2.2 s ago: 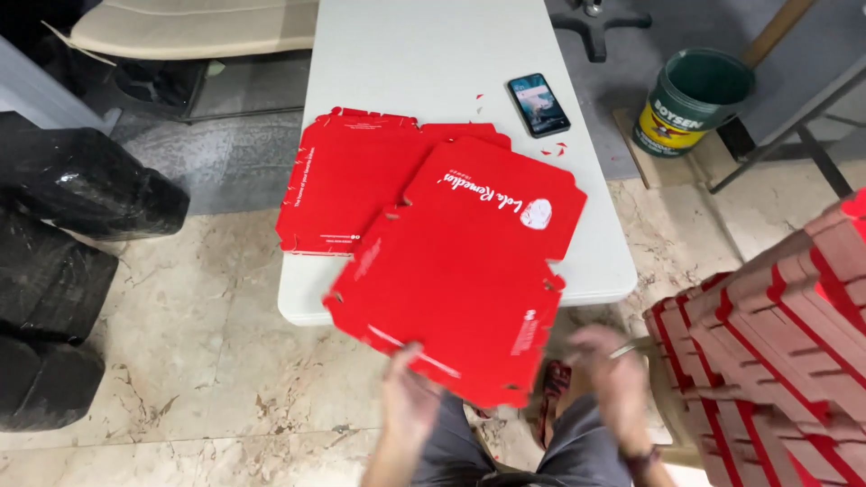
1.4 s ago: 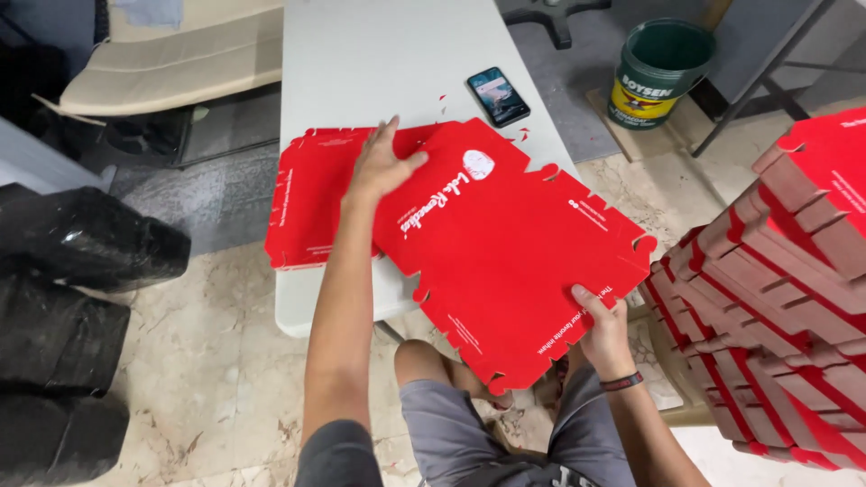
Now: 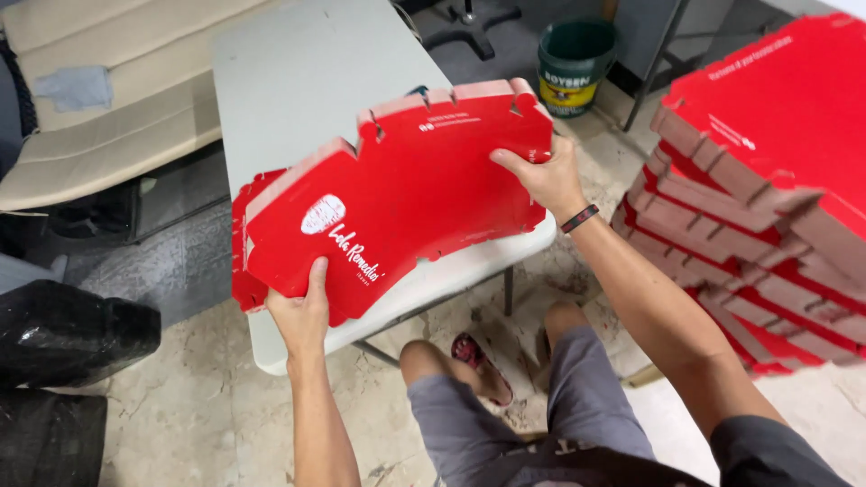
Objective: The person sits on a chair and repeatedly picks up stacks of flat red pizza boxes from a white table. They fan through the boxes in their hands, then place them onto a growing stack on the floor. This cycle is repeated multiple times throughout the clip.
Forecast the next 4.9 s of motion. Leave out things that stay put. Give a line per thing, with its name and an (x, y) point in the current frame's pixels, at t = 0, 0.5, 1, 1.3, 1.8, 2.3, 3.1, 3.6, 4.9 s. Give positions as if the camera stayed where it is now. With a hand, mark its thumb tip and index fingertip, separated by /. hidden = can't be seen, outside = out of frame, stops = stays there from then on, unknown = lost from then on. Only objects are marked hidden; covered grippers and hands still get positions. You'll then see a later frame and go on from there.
bundle of flat red pizza boxes: (403, 196) (497, 378) (502, 402) (510, 404) (502, 410) (470, 426) (469, 414) (470, 427) (472, 422)
left hand: (326, 261)/(302, 249) (433, 403)/(419, 412) (413, 414)/(416, 410) (413, 408)/(419, 411) (398, 409)/(384, 411) (409, 343)/(419, 368) (413, 362)/(430, 387) (403, 388)/(423, 421) (405, 390)/(421, 425)
right hand: (489, 153)/(505, 140) (549, 326)/(600, 354) (497, 311)/(497, 283) (478, 312)/(504, 322) (470, 338)/(505, 326) (427, 375)/(451, 352) (470, 396)/(452, 365) (537, 420)/(518, 408) (534, 418)/(507, 390)

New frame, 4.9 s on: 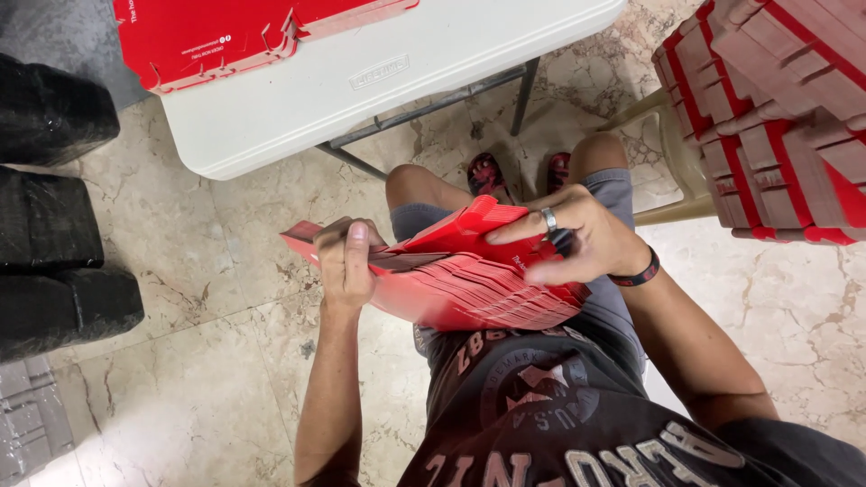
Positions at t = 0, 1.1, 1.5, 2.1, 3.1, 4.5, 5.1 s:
left hand: (356, 223)/(378, 262) (357, 219)/(380, 253) (352, 221)/(380, 252) (357, 220)/(381, 250) (361, 217)/(382, 249) (362, 217)/(389, 242) (365, 219)/(391, 244)
right hand: (520, 279)/(492, 239) (505, 281)/(481, 230) (498, 245)/(483, 208) (502, 279)/(477, 223) (495, 284)/(473, 226) (491, 279)/(469, 230) (489, 290)/(461, 239)

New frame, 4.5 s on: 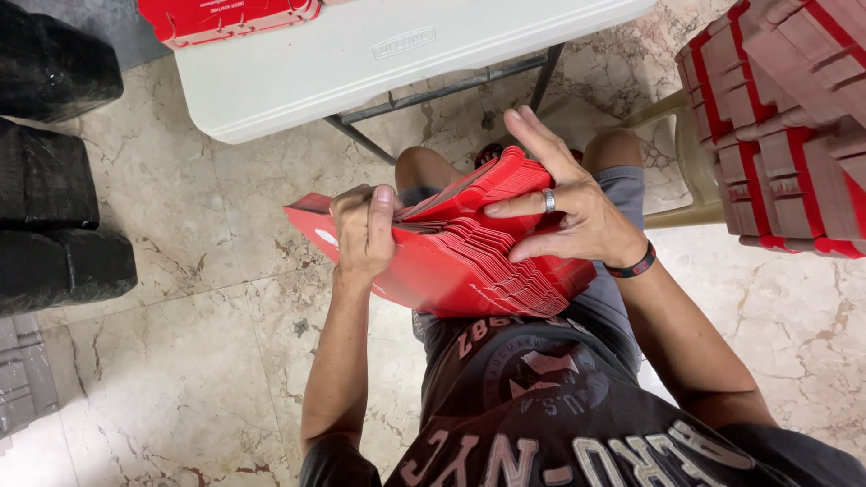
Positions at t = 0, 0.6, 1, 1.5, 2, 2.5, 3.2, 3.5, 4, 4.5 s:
bundle of flat red pizza boxes: (440, 243) (437, 247) (436, 248) (431, 255) (431, 255) (428, 258) (433, 245) (467, 226) (457, 221) (439, 187)
left hand: (379, 188)/(402, 218) (381, 190)/(404, 220) (381, 192)/(397, 222) (382, 196)/(396, 223) (381, 197)/(393, 227) (382, 195)/(396, 225) (404, 142)/(406, 190) (485, 89)/(470, 125) (323, 145)/(332, 175) (283, 224)/(296, 219)
right hand: (506, 260)/(487, 209) (503, 271)/(478, 218) (502, 264)/(483, 216) (498, 259)/(478, 221) (490, 272)/(478, 222) (489, 242)/(465, 229) (509, 208)/(502, 177) (521, 174)/(568, 113) (564, 130)/(577, 146) (603, 134)/(595, 91)

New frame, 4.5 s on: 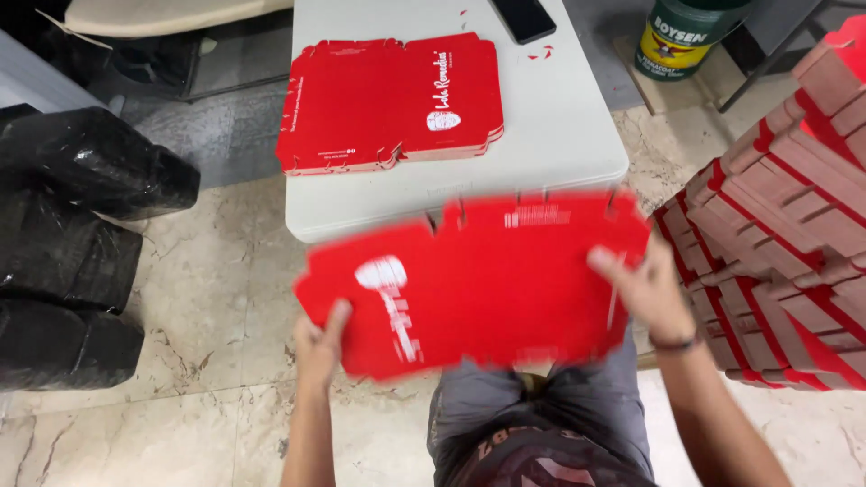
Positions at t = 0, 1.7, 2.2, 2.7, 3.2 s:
bundle of flat red pizza boxes: (474, 284) outside outside outside outside
right hand: (594, 253)/(587, 228) outside outside outside outside

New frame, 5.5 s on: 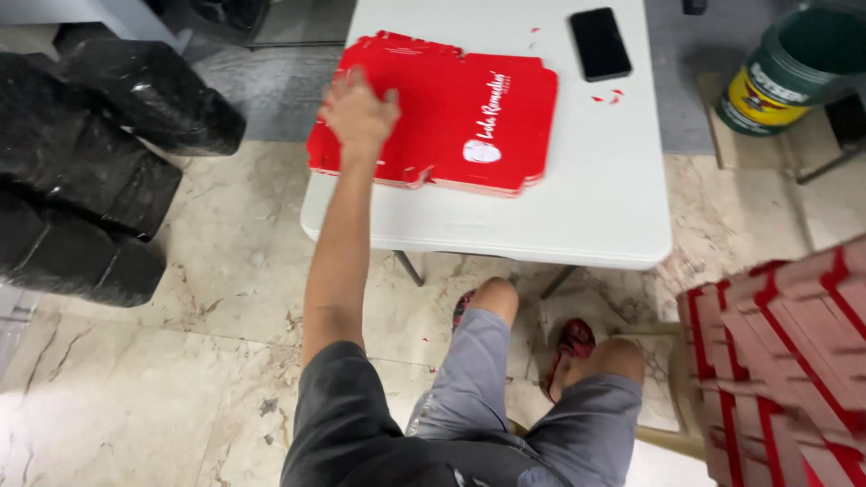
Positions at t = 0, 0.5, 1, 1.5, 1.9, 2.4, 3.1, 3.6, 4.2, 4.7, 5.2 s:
bundle of flat red pizza boxes: (433, 115) (450, 115) (445, 120) (438, 122) (468, 183) (518, 258) (610, 316) (556, 367) (523, 361) (541, 346) (522, 380)
left hand: (393, 94)/(355, 72) (365, 111)/(329, 96) (360, 115)/(324, 95) (355, 96)/(352, 104) (397, 214)/(401, 204) (538, 376)/(546, 359) (524, 200)/(533, 180) (439, 333)/(440, 307) (439, 342)/(436, 311) (459, 344)/(454, 323) (455, 356)/(445, 353)

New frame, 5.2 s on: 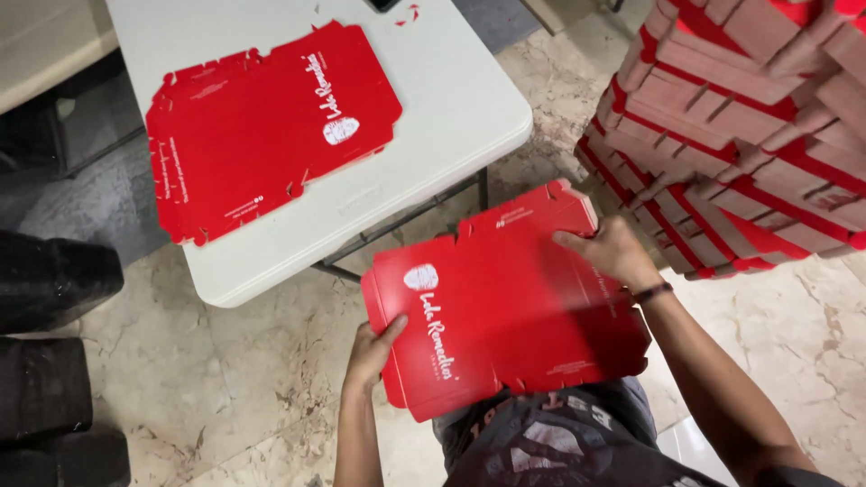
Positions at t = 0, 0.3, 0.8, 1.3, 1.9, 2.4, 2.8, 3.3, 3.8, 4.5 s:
bundle of flat red pizza boxes: (501, 300) (496, 305) (478, 286) (471, 284) (499, 308) (493, 305) (470, 310) (476, 311) (483, 304) (474, 313)
left hand: (420, 314)/(414, 318) (410, 322)/(412, 321) (382, 315)/(401, 310) (380, 317)/(407, 313) (413, 317)/(430, 313) (379, 320)/(344, 299) (439, 213)/(441, 249) (447, 232)/(433, 252) (431, 233)/(431, 270) (348, 322)/(312, 302)
right hand: (561, 241)/(587, 256) (514, 213)/(526, 184) (356, 22)/outside outside (479, 207)/(506, 221) (485, 202)/(534, 204) (462, 225)/(504, 217) (457, 259)/(506, 237) (456, 270)/(497, 248) (486, 264)/(546, 240)

